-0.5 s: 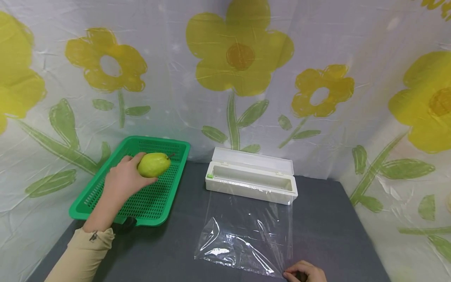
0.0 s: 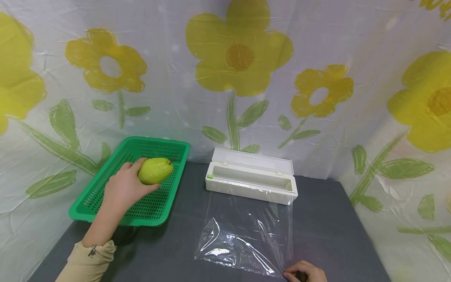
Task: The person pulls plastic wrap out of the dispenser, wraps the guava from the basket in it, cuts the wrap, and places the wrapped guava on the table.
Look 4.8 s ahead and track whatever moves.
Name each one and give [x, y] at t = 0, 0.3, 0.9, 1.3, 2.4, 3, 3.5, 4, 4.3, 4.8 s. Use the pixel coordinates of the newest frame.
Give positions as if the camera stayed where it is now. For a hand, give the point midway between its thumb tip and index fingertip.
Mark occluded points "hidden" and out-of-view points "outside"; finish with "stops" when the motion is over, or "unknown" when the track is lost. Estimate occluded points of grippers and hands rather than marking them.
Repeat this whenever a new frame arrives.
green guava: [156, 170] [157, 174] [162, 179] [168, 182] [182, 193] [197, 201] [209, 207] [218, 209] [226, 212] [235, 213]
left hand: [150, 172] [152, 175] [158, 181] [162, 183] [176, 194] [191, 202] [202, 208] [211, 209] [219, 212] [228, 213]

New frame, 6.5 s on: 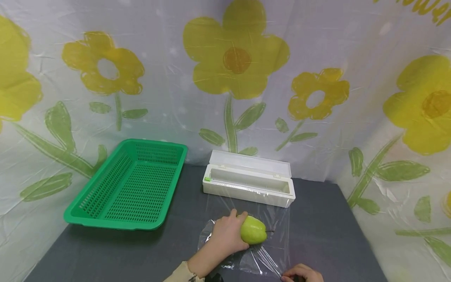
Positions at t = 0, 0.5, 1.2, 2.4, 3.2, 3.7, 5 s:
clear plastic wrap sheet: [254, 247] [253, 248] [251, 250] [246, 238] [246, 237] [247, 236] [247, 227]
left hand: [243, 229] [245, 230] [247, 231] [207, 262] [201, 264] [199, 261] [201, 244]
right hand: [278, 277] [277, 276] [277, 276] [277, 276] [277, 277] [280, 274] [287, 261]

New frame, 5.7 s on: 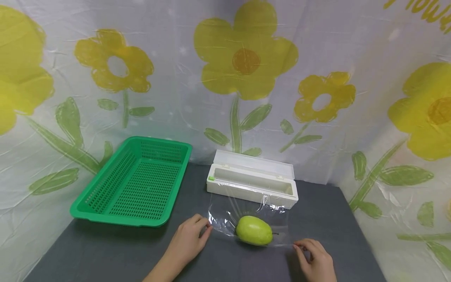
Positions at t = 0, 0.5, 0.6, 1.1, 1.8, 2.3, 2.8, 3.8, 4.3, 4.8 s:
green guava: [254, 230] [254, 230] [254, 226] [255, 222] [255, 219] stops
left hand: [207, 228] [208, 223] [208, 221] [210, 218] [213, 216] [216, 219] [216, 219] [216, 216] [246, 212] [249, 212]
right hand: [289, 244] [288, 232] [289, 231] [285, 226] [278, 225] [275, 227] [274, 227] [279, 229] [276, 217] [251, 213]

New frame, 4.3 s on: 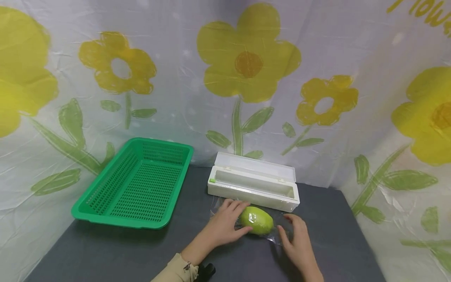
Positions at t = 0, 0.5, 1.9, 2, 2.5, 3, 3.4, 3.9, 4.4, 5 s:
green guava: [256, 221] [254, 220] [254, 217] [255, 216] [257, 215] [256, 215] [255, 214] [256, 213] stops
clear plastic wrap sheet: [254, 218] [254, 217] [253, 212] [253, 212] [257, 212] [256, 212] [255, 211] [256, 210] stops
left hand: [247, 215] [251, 215] [248, 225] [248, 222] [249, 212] [249, 211] [249, 211] [252, 209] stops
right hand: [277, 220] [252, 216] [254, 210] [254, 210] [255, 210] [253, 217] [252, 214] [253, 211] stops

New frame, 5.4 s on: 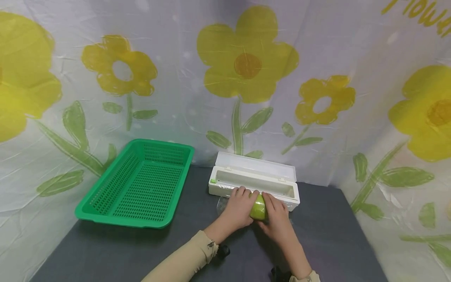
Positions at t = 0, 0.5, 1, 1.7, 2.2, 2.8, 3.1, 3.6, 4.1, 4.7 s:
green guava: [258, 208] [260, 204] [261, 199] [263, 196] [268, 181] [270, 166] [271, 160] [275, 153] [279, 144] [280, 154]
clear plastic wrap sheet: [258, 205] [260, 203] [261, 197] [263, 195] [268, 181] [269, 168] [271, 163] [273, 159] [276, 153] [278, 158]
left hand: [251, 205] [253, 202] [251, 197] [252, 194] [256, 180] [258, 165] [260, 159] [261, 152] [266, 144] [265, 152]
right hand: [256, 207] [258, 204] [260, 199] [262, 197] [267, 183] [268, 168] [270, 162] [273, 156] [279, 147] [278, 157]

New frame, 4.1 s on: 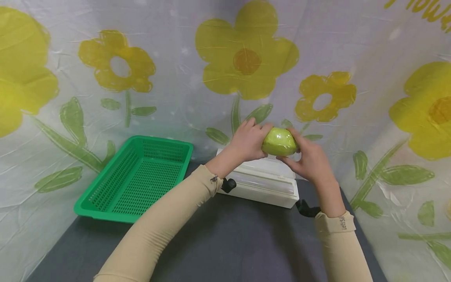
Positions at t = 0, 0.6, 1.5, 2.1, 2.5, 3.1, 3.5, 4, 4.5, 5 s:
green guava: [278, 142] [279, 151] [267, 209] [258, 227] [254, 227] [253, 223] [256, 219] [255, 214] [252, 209] [252, 205]
clear plastic wrap sheet: [276, 150] [277, 155] [266, 206] [256, 212] [253, 210] [253, 210] [255, 210] [255, 208] [252, 206] [252, 203]
left hand: [265, 141] [264, 150] [254, 205] [247, 225] [243, 226] [241, 221] [249, 220] [248, 213] [245, 207] [245, 204]
right hand: [278, 145] [277, 154] [270, 211] [260, 227] [255, 228] [253, 223] [253, 219] [253, 216] [253, 210] [252, 206]

